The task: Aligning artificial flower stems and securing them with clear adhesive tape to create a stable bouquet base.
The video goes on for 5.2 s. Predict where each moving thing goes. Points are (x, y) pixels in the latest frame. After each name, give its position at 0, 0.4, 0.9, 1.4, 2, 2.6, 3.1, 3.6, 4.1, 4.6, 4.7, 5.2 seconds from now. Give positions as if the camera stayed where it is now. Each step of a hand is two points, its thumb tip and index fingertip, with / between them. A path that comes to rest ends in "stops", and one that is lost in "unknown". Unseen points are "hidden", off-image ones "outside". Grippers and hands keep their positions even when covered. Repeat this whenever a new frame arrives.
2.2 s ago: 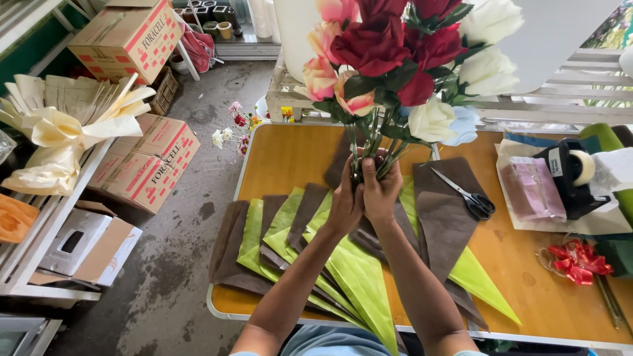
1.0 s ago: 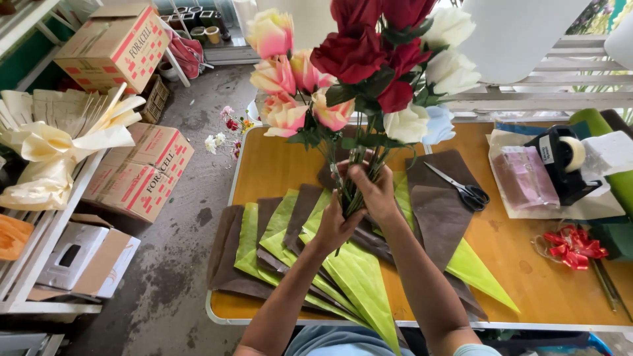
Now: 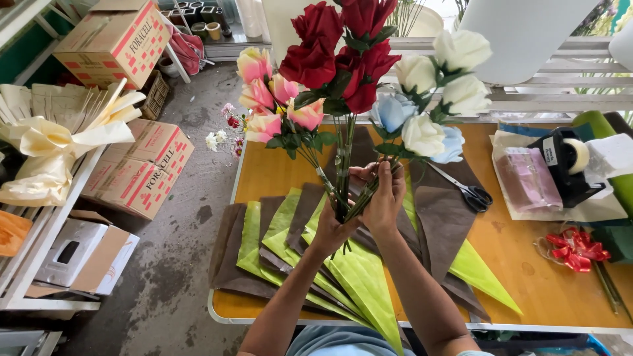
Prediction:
pink and yellow artificial rose bunch: (280, 117) (274, 126) (283, 116) (286, 114) (289, 113) (297, 113) (301, 111) (309, 112) (317, 116) (320, 114) (315, 114) (294, 120)
dark red artificial rose bunch: (341, 84) (355, 85) (355, 78) (360, 78) (365, 85) (382, 85) (367, 88) (376, 85) (359, 90) (364, 88) (354, 85) (317, 90)
white and blue artificial rose bunch: (425, 117) (429, 113) (424, 107) (428, 102) (425, 107) (435, 116) (431, 118) (426, 114) (411, 112) (410, 112) (412, 113) (415, 119)
left hand: (362, 214)/(349, 195) (369, 218)/(360, 206) (367, 212)/(360, 204) (375, 207)/(367, 199) (366, 209)/(357, 197) (337, 197)/(336, 183) (334, 177)/(332, 170) (337, 182)/(341, 174) (339, 187)/(341, 168) (349, 195)/(342, 173) (345, 191)/(340, 172) (331, 181)/(327, 166)
right hand: (387, 163)/(379, 162) (386, 164)/(376, 164) (384, 157)/(373, 153) (377, 166)/(376, 163) (341, 183)/(347, 173) (341, 185)/(349, 177) (341, 190)/(354, 178) (344, 187)/(356, 180) (350, 175)/(344, 174) (353, 173)/(337, 179) (358, 179)/(349, 163) (364, 185)/(354, 167)

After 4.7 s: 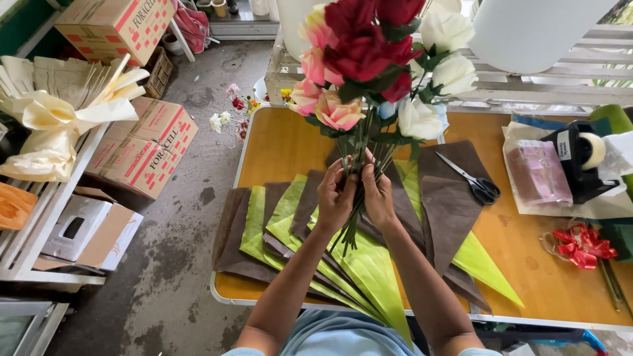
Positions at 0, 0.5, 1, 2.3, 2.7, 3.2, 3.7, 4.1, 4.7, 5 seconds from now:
pink and yellow artificial rose bunch: (326, 94) (304, 100) (285, 92) (261, 16) (271, 15) (272, 15) (282, 59) (291, 85) (303, 100) (305, 99)
dark red artificial rose bunch: (369, 64) (329, 69) (320, 58) (336, 46) (343, 48) (358, 47) (391, 41) (387, 44) (355, 70) (353, 69)
white and blue artificial rose bunch: (429, 97) (432, 104) (470, 90) (435, 92) (427, 89) (420, 91) (453, 89) (450, 91) (418, 105) (422, 104)
left hand: (354, 176)/(349, 157) (339, 166)/(336, 150) (327, 158)/(319, 143) (325, 93)/(324, 76) (339, 97)/(319, 111) (347, 83)/(331, 95) (312, 121)/(332, 127) (327, 156)/(333, 150) (332, 161)/(344, 153) (357, 164)/(357, 151)
right hand: (368, 164)/(359, 147) (374, 170)/(364, 151) (392, 164)/(379, 147) (356, 179)/(364, 168) (357, 184)/(362, 173) (352, 188)/(356, 177) (366, 180)/(370, 174) (366, 181)/(368, 176) (350, 189)/(356, 182) (352, 187)/(358, 182)

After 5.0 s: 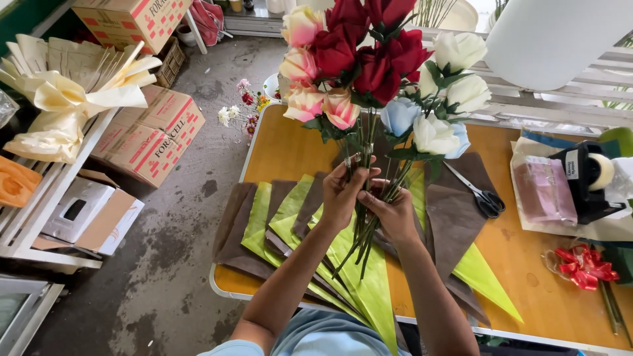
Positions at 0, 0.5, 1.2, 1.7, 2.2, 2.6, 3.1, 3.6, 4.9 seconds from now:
pink and yellow artificial rose bunch: (318, 101) (306, 101) (327, 110) (317, 106) (358, 99) (355, 95) (372, 92) (370, 89) (362, 100)
dark red artificial rose bunch: (369, 74) (353, 68) (369, 74) (363, 73) (411, 72) (409, 71) (418, 69) (426, 69) (419, 75)
white and blue artificial rose bunch: (435, 114) (446, 118) (440, 106) (431, 109) (459, 116) (461, 114) (468, 114) (470, 110) (470, 117)
left hand: (365, 169)/(366, 156) (357, 168)/(357, 152) (371, 179)/(367, 158) (367, 175)/(362, 155) (372, 183)/(352, 148) (366, 180)/(349, 148) (380, 186)/(367, 154) (395, 216)/(374, 217) (400, 208)/(381, 213)
right hand: (358, 192)/(365, 187) (402, 183)/(391, 178) (386, 175)/(384, 159) (379, 175)/(368, 170) (367, 167)/(370, 172) (368, 161)/(370, 167) (373, 164)/(377, 160) (370, 162)/(380, 156) (373, 165)/(378, 162)

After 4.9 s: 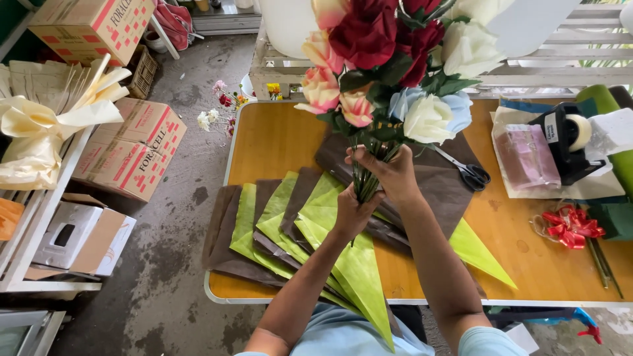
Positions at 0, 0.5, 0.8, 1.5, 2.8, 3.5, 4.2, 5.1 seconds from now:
pink and yellow artificial rose bunch: (332, 87) (306, 88) (312, 84) (284, 58) (267, 62) (286, 75) (315, 78) (318, 77)
dark red artificial rose bunch: (386, 54) (367, 52) (365, 55) (336, 6) (316, 11) (341, 33) (361, 42) (365, 44)
white and blue artificial rose bunch: (441, 91) (434, 82) (433, 82) (420, 40) (384, 42) (399, 61) (414, 74) (421, 78)
left hand: (385, 192)/(367, 199) (381, 188)/(361, 196) (377, 189)/(356, 199) (368, 160)/(352, 171) (350, 160)/(335, 177) (347, 173)/(345, 184) (352, 173)/(346, 169) (358, 181)/(357, 178)
right hand: (350, 152)/(355, 148) (380, 141)/(376, 151) (384, 146)/(381, 141) (399, 154)/(388, 134) (337, 136)/(348, 107) (353, 128)/(342, 127) (327, 164)/(333, 146) (329, 163)/(339, 150)

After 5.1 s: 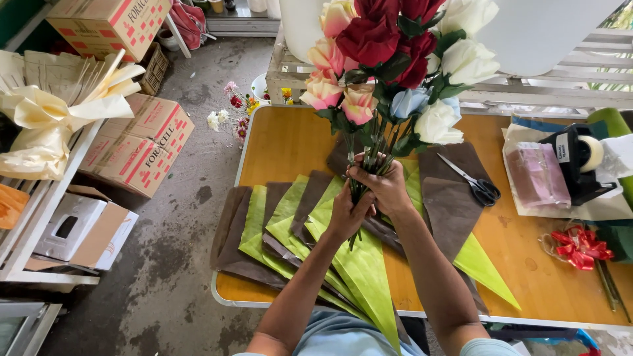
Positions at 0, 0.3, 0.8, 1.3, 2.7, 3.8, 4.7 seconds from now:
pink and yellow artificial rose bunch: (339, 87) (341, 88) (341, 91) (335, 90) (330, 95) (318, 125) (300, 135)
dark red artificial rose bunch: (389, 57) (389, 58) (393, 59) (388, 57) (391, 56) (358, 79) (377, 70)
white and blue artificial rose bunch: (442, 94) (441, 93) (443, 96) (445, 96) (457, 95) (430, 103) (453, 112)
left hand: (373, 192)/(372, 188) (369, 191)/(368, 189) (372, 191)/(372, 184) (368, 190)/(371, 187) (339, 178)/(344, 162) (352, 180)/(363, 178) (340, 192)/(352, 171)
right hand: (345, 172)/(355, 160) (346, 170)/(354, 162) (350, 173)/(361, 164) (353, 166)/(361, 156) (361, 162)/(366, 152) (358, 172)/(365, 162) (366, 181)/(368, 169)

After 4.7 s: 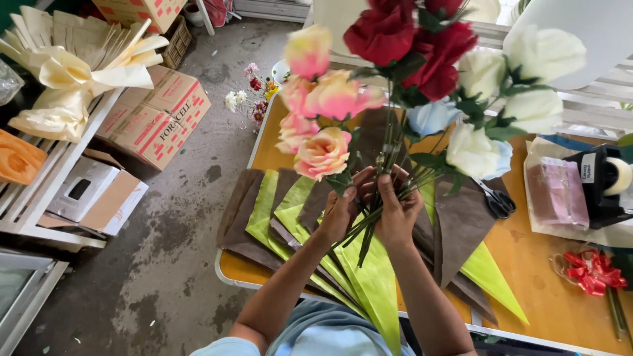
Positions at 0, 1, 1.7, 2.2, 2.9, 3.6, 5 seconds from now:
pink and yellow artificial rose bunch: (322, 124) (323, 116) (330, 105) (367, 106) (330, 115) (327, 113) (314, 151)
dark red artificial rose bunch: (410, 64) (376, 64) (365, 57) (410, 55) (383, 54) (404, 56) (358, 99)
white and blue artificial rose bunch: (485, 117) (463, 103) (485, 105) (476, 97) (484, 103) (482, 99) (414, 121)
left hand: (356, 186)/(371, 166) (376, 184)/(378, 165) (379, 176)/(378, 158) (384, 177)/(391, 172) (378, 176)/(381, 160) (368, 167)/(378, 148) (358, 191)/(360, 192)
right hand: (384, 178)/(387, 166) (392, 169)/(389, 156) (429, 161)/(426, 143) (428, 147)/(423, 145) (406, 176)/(407, 165) (408, 174)/(416, 163) (377, 176)/(386, 173)

